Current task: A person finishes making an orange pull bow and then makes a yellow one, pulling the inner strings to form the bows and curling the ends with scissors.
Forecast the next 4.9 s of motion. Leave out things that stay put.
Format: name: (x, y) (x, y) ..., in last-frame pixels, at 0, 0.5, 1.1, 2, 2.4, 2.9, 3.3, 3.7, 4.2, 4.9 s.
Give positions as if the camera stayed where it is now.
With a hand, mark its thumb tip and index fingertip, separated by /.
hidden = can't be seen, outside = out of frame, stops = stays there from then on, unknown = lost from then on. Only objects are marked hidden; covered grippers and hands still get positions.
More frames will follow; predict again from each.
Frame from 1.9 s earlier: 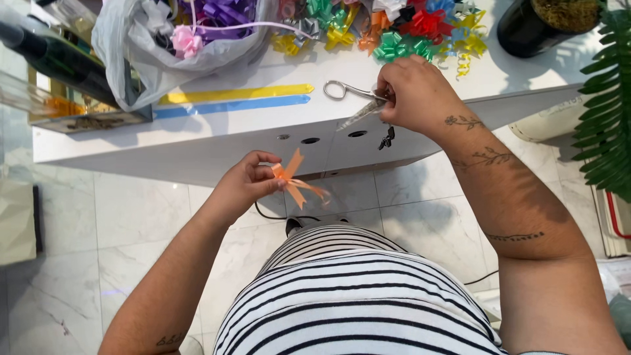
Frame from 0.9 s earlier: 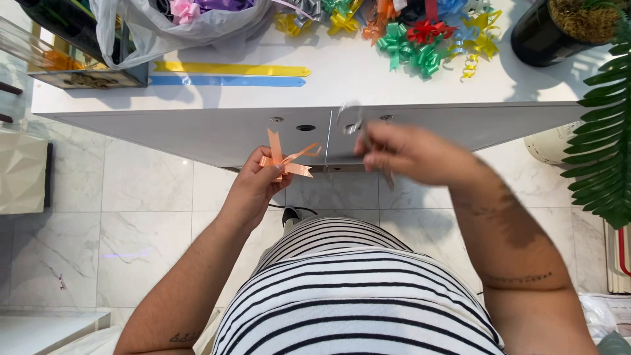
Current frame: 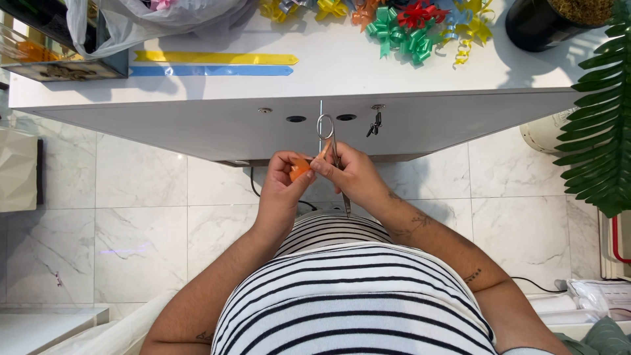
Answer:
metal scissors: (336, 161) (335, 175) (342, 177) (389, 120) (373, 94) (358, 102) (345, 93) (342, 80) (342, 67) (356, 67)
orange pull bow: (300, 170) (302, 182) (288, 184) (196, 150) (227, 158) (241, 39) outside hidden hidden hidden
blue pull bow ribbon: (212, 71) (212, 71) (212, 71) (212, 71) (212, 71) (212, 71) (212, 71) (212, 71) (212, 71) (209, 87)
left hand: (315, 170)/(299, 160) (319, 185)/(310, 173) (292, 183)/(290, 182) (198, 158)/(192, 156) (227, 164)/(224, 152) (237, 43)/(226, 41) outside outside (239, 79)/(245, 66) (211, 132)/(217, 126)
right hand: (312, 160)/(329, 169) (314, 170)/(327, 184) (329, 164)/(338, 182) (427, 94)/(404, 135) (359, 90)/(368, 96) (350, 97)/(355, 95) (336, 98)/(338, 87) (333, 79)/(332, 70) (340, 63)/(340, 54) (264, 104)/(266, 102)

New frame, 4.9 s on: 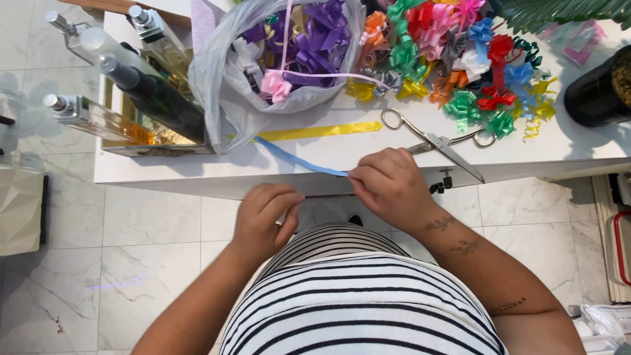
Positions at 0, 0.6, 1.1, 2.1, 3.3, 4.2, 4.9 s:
blue pull bow ribbon: (298, 162) (326, 211) (364, 227) (436, 236) (419, 230) (407, 257) (321, 265)
left hand: (297, 204)/(304, 199) (331, 213)/(332, 208) (360, 222)/(363, 215) (421, 221)/(423, 221) (415, 229)/(415, 223) (398, 245)/(392, 242) (318, 253)/(315, 252)
right hand: (351, 177)/(353, 176) (337, 223)/(346, 207) (371, 219)/(369, 216) (444, 255)/(444, 252) (429, 227)/(428, 227) (413, 203)/(412, 202) (404, 131)/(413, 135)

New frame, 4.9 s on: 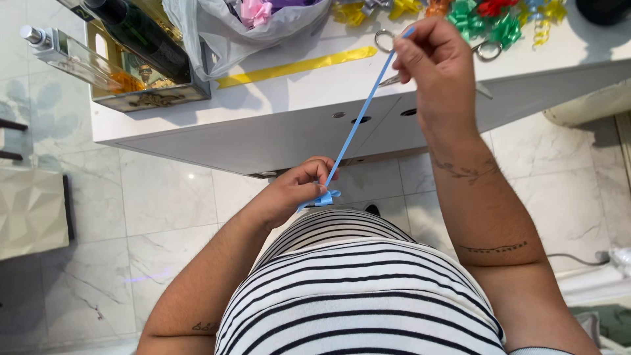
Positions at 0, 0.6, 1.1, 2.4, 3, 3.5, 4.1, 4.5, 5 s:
blue pull bow ribbon: (324, 197) (311, 196) (331, 205) (400, 151) (424, 175) (430, 187) (410, 171) (408, 158) (406, 160)
left hand: (323, 192)/(319, 190) (312, 193)/(310, 190) (332, 197)/(333, 193) (402, 137)/(400, 134) (424, 166)/(436, 156) (429, 180)/(431, 176) (405, 168)/(410, 158) (401, 153)/(403, 131) (402, 155)/(418, 127)
right hand: (397, 41)/(408, 42) (451, 92)/(456, 94) (343, 186)/(324, 175) (413, 162)/(407, 159) (439, 137)/(429, 144) (445, 160)/(425, 157) (424, 161)/(424, 164) (429, 148)/(424, 152) (414, 147)/(410, 142)

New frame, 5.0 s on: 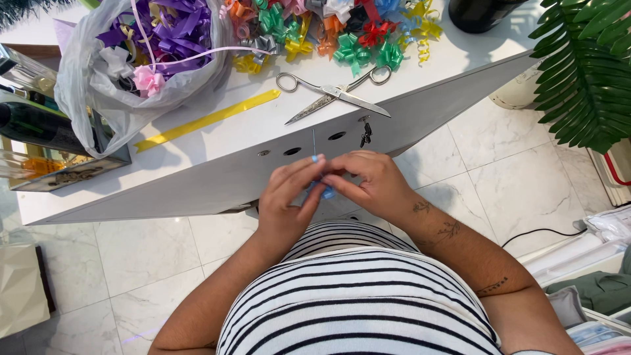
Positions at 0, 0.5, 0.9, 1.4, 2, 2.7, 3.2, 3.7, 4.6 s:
blue pull bow ribbon: (322, 189) (318, 177) (325, 177) (317, 179) (316, 182) (327, 179) (333, 186) (341, 190) (350, 190)
left hand: (322, 184)/(324, 159) (319, 179)/(314, 148) (321, 177)/(326, 171) (315, 177)/(319, 167) (317, 180)/(319, 169) (322, 183)/(320, 175) (327, 182)/(323, 175) (339, 188)/(336, 183) (344, 192)/(345, 190)
right hand: (327, 176)/(323, 173) (324, 171)/(324, 169) (340, 169)/(346, 164) (376, 160)/(371, 134) (323, 174)/(326, 172) (333, 163)/(334, 175) (336, 158)/(333, 171) (343, 172)/(341, 186) (378, 166)/(376, 183)

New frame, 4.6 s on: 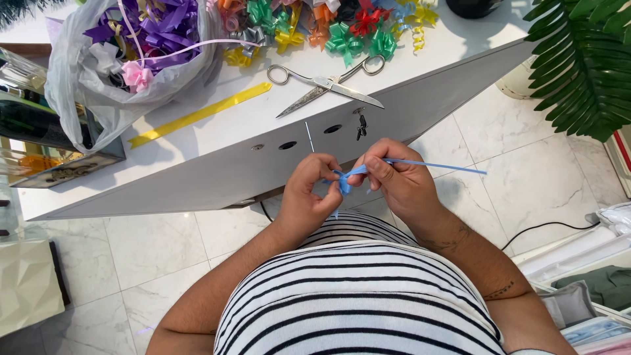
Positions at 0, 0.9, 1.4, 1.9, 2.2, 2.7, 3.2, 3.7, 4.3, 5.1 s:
blue pull bow ribbon: (342, 182) (328, 184) (334, 183) (340, 188) (341, 195) (336, 194) (338, 202) (342, 188) (324, 177) (325, 180)
left hand: (337, 184)/(338, 182) (323, 181)/(319, 177) (331, 185)/(329, 185) (334, 188)/(332, 187) (338, 192)/(335, 187) (337, 184)/(340, 178) (339, 200)/(342, 195) (341, 191)/(337, 185) (328, 185)/(329, 188) (328, 187)/(330, 184)
right hand: (369, 157)/(367, 174) (339, 173)/(314, 160) (342, 181)/(338, 177) (346, 179)/(340, 177) (344, 177)/(338, 174) (344, 179)/(341, 177) (345, 189)/(345, 188) (344, 184)/(346, 186) (343, 185)/(349, 204) (346, 189)/(346, 192)

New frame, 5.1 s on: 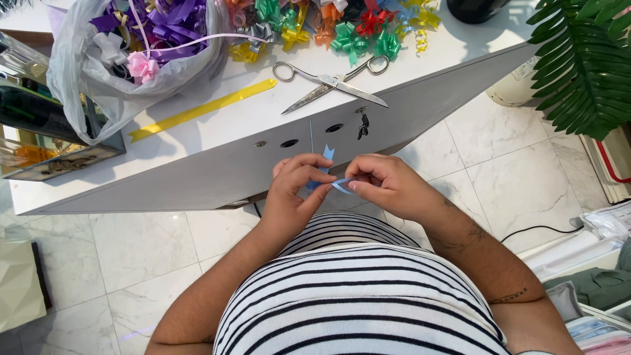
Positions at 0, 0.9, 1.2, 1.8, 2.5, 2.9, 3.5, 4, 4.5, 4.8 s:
blue pull bow ribbon: (328, 177) (337, 185) (341, 182) (325, 170) (284, 179) (257, 185) (241, 201) (243, 203) (252, 188) (258, 181)
left hand: (332, 185)/(333, 182) (313, 184)/(314, 187) (316, 181)/(317, 183) (305, 161)/(305, 140) (293, 185)/(286, 152) (272, 197)/(261, 160) (248, 203)/(250, 187) (245, 208)/(248, 198) (252, 193)/(255, 180) (258, 184)/(260, 175)
right hand: (350, 187)/(349, 190) (361, 180)/(375, 197) (367, 177)/(381, 196) (350, 177)/(365, 195) (334, 161)/(338, 170) (265, 199)/(251, 192) (248, 206)/(248, 199) (298, 164)/(304, 163) (334, 89)/(335, 71) (343, 93)/(339, 80)

